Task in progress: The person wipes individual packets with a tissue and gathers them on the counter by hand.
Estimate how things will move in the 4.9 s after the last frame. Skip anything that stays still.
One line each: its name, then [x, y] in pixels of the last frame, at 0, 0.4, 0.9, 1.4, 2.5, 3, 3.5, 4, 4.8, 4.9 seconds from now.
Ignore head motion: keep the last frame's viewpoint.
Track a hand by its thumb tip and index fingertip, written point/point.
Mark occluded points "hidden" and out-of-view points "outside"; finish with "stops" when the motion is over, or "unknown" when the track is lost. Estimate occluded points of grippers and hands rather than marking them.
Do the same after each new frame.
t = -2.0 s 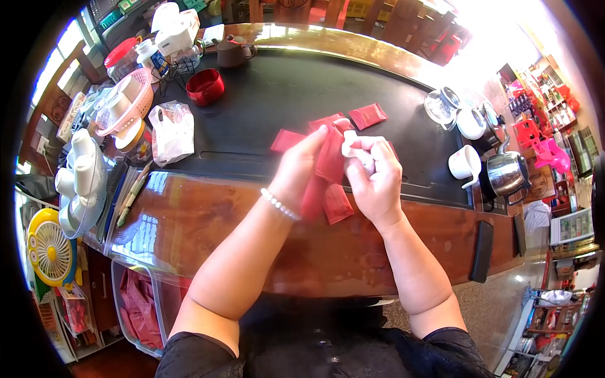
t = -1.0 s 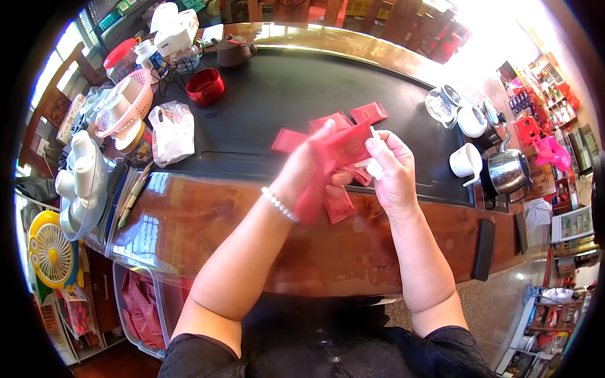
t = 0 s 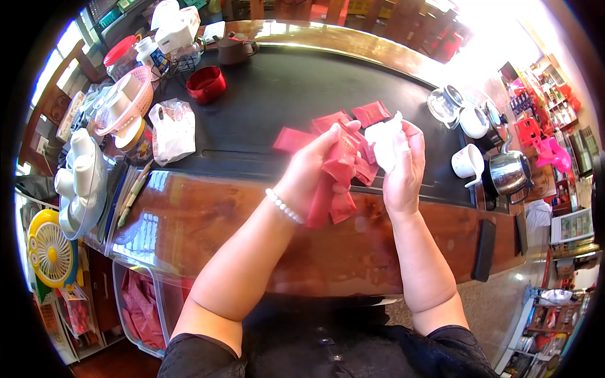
crumpled white tissue: [384, 141] [341, 164] [375, 146] [339, 174] [332, 168] [355, 164] [369, 147] [352, 180] [374, 175] [375, 172]
stack of red packets: [320, 203] [323, 203] [326, 211] [324, 208] [322, 200] [321, 199] [325, 207] [303, 174] [310, 181] [314, 191]
red foil packet: [341, 157] [336, 156] [351, 174] [342, 150] [335, 140] [333, 157] [350, 173] [305, 138] hidden hidden
red foil packet: [342, 205] [342, 205] [342, 205] [342, 205] [342, 205] [342, 205] [342, 205] [342, 205] [363, 160] [366, 157]
left hand: [334, 130]/[356, 141] [326, 127]/[350, 129] [354, 143]/[372, 149] [334, 132]/[360, 131] [326, 135]/[344, 130] [332, 133]/[354, 125] [348, 148]/[362, 136] [294, 118]/[309, 101] [309, 123]/[315, 111] [331, 126]/[343, 126]
right hand: [396, 133]/[394, 123] [343, 167]/[342, 159] [374, 145]/[373, 140] [350, 178]/[342, 171] [342, 176]/[332, 168] [364, 169]/[354, 168] [375, 146]/[368, 137] [350, 164]/[352, 167] [360, 142]/[361, 142] [366, 137]/[364, 136]

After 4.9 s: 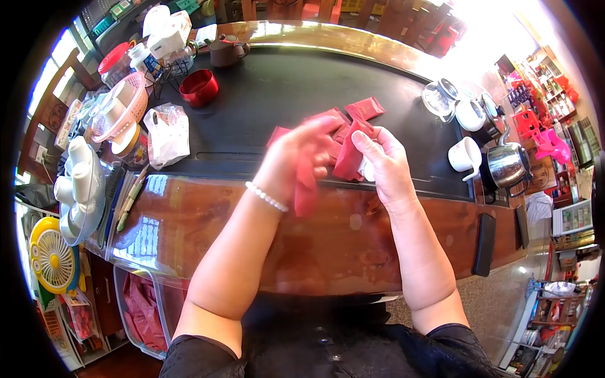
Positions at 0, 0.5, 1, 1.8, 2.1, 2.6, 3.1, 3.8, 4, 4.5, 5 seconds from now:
crumpled white tissue: [367, 168] [376, 150] [378, 141] [366, 151] [373, 149] [372, 148] [336, 173] [367, 146] [347, 168] [357, 172] [369, 170]
stack of red packets: [305, 189] [319, 202] [314, 199] [320, 207] [319, 207] [320, 208] [319, 208] [318, 206] [318, 199] [317, 195] [319, 194]
red foil packet: [351, 152] [351, 152] [343, 152] [345, 169] [348, 162] [342, 164] [340, 163] [338, 161] [324, 155] [336, 141] [338, 126]
left hand: [320, 123]/[333, 123] [339, 135]/[354, 150] [329, 129]/[353, 141] [347, 143]/[361, 153] [340, 140]/[359, 148] [338, 136]/[358, 144] [331, 131]/[351, 142] [333, 132]/[350, 142] [321, 123]/[339, 131] [313, 119]/[330, 141] [323, 125]/[328, 129]
right hand: [356, 133]/[355, 132] [349, 137]/[373, 127] [378, 136]/[388, 119] [363, 140]/[362, 136] [371, 133]/[374, 131] [358, 138]/[367, 137] [336, 174]/[329, 169] [363, 144]/[360, 138] [345, 167]/[337, 158] [348, 155]/[352, 143] [371, 134]/[363, 137]

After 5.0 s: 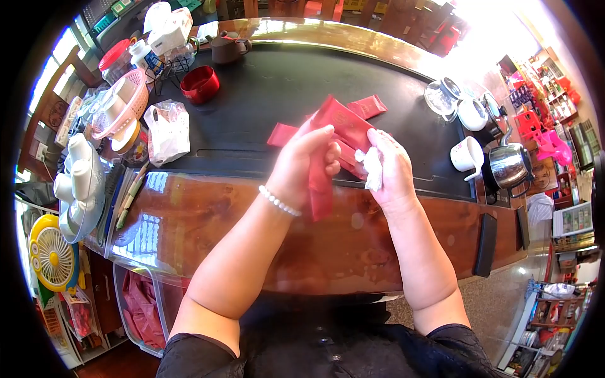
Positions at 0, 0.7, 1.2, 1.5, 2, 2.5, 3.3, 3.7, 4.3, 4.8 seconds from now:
crumpled white tissue: [372, 168] [362, 161] [336, 156] [361, 146] [354, 150] [333, 165] [362, 149] [349, 151] [347, 180] [362, 152]
stack of red packets: [320, 192] [317, 191] [320, 197] [322, 205] [323, 199] [322, 197] [322, 198] [324, 197] [325, 199] [324, 203]
red foil packet: [342, 123] [323, 138] [324, 133] [342, 165] [332, 154] [330, 138] [340, 151] [331, 156] [330, 162] [340, 166]
left hand: [326, 122]/[330, 126] [305, 112]/[329, 121] [318, 122]/[338, 137] [344, 136]/[359, 144] [330, 127]/[346, 139] [320, 124]/[339, 135] [333, 122]/[353, 130] [327, 124]/[344, 126] [332, 126]/[351, 127] [342, 134]/[362, 136]
right hand: [374, 132]/[366, 135] [368, 133]/[360, 135] [339, 160]/[337, 142] [370, 137]/[367, 124] [362, 145]/[359, 131] [338, 169]/[333, 160] [372, 132]/[371, 126] [349, 149]/[347, 135] [346, 169]/[338, 165] [363, 143]/[358, 136]

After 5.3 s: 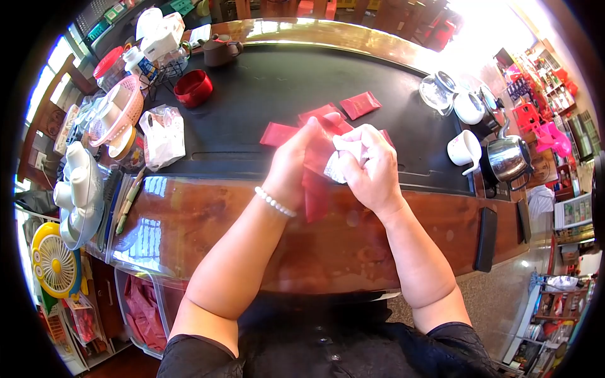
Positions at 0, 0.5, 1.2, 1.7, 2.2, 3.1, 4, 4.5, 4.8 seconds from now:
crumpled white tissue: [342, 159] [336, 166] [335, 169] [351, 151] [347, 156] [350, 152] [348, 150] [359, 143] [368, 133]
red foil packet: [320, 151] [314, 148] [315, 144] [326, 160] [334, 172] [328, 164] [327, 170] [338, 178] [341, 168]
left hand: [313, 119]/[337, 119] [308, 118]/[331, 120] [302, 114]/[330, 120] [318, 123]/[331, 128] [321, 132]/[332, 134] [320, 127]/[333, 128] [327, 134]/[344, 142] [344, 155]/[351, 147] [340, 154]/[352, 140]
right hand: [346, 150]/[347, 143] [337, 162]/[342, 151] [335, 159]/[329, 154] [352, 142]/[345, 136] [352, 152]/[338, 149] [357, 140]/[345, 135] [354, 132]/[346, 135] [371, 127]/[361, 128] [386, 122]/[378, 116]

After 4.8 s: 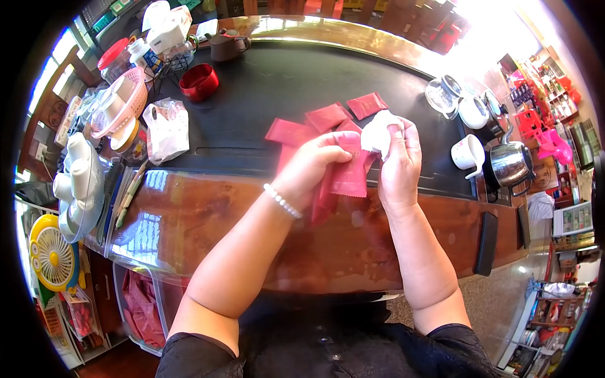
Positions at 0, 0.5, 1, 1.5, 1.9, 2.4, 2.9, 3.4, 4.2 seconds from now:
crumpled white tissue: [377, 134] [357, 143] [355, 159] [358, 167] [357, 173] [353, 187] [366, 150] [362, 152] [365, 148]
stack of red packets: [322, 202] [323, 194] [324, 190] [324, 190] [323, 193] [325, 193] [319, 181] stops
red foil packet: [349, 167] [337, 149] [324, 144] [326, 144] [328, 149] [326, 151] [313, 143] hidden hidden
red foil packet: hidden hidden hidden hidden hidden hidden [350, 158] [347, 149] [348, 132]
left hand: [349, 154]/[360, 140] [333, 132]/[337, 130] [323, 126]/[330, 124] [324, 128]/[327, 124] [324, 133]/[329, 123] [320, 131]/[324, 123] [304, 107]/[319, 122] [319, 135]/[322, 126] [319, 126]/[324, 124]
right hand: [395, 123]/[388, 117] [365, 136]/[362, 130] [361, 146]/[355, 147] [362, 154]/[355, 157] [359, 161]/[354, 164] [351, 177]/[346, 178] [364, 133]/[369, 131] [348, 152]/[352, 138] [352, 138]/[357, 130]

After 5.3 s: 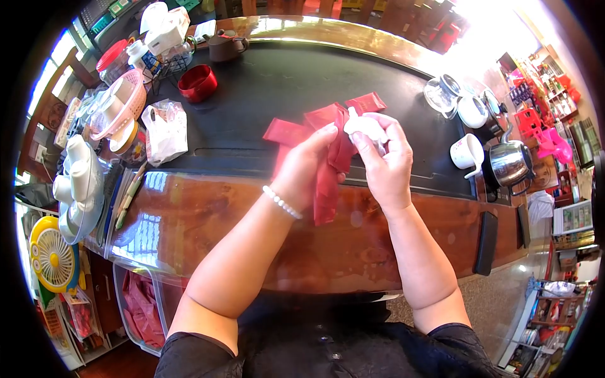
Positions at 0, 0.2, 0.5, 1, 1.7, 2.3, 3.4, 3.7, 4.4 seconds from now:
crumpled white tissue: [365, 129] [352, 138] [353, 138] [347, 150] [368, 143] [351, 150] [358, 133] [353, 136] [349, 147]
red foil packet: [339, 142] [334, 144] [338, 161] [342, 159] [347, 156] [324, 142] [330, 133] [333, 149] [334, 168]
left hand: [330, 125]/[346, 135] [325, 123]/[339, 133] [340, 129]/[356, 132] [335, 130]/[352, 133] [337, 132]/[351, 121] [310, 121]/[319, 115] [313, 114]/[329, 118] [330, 119]/[348, 132] [328, 126]/[349, 137]
right hand: [358, 134]/[367, 119] [347, 143]/[347, 133] [356, 142]/[353, 135] [348, 154]/[345, 149] [357, 137]/[357, 134] [343, 147]/[337, 136] [363, 145]/[358, 122] [356, 144]/[352, 124] [353, 153]/[346, 144]

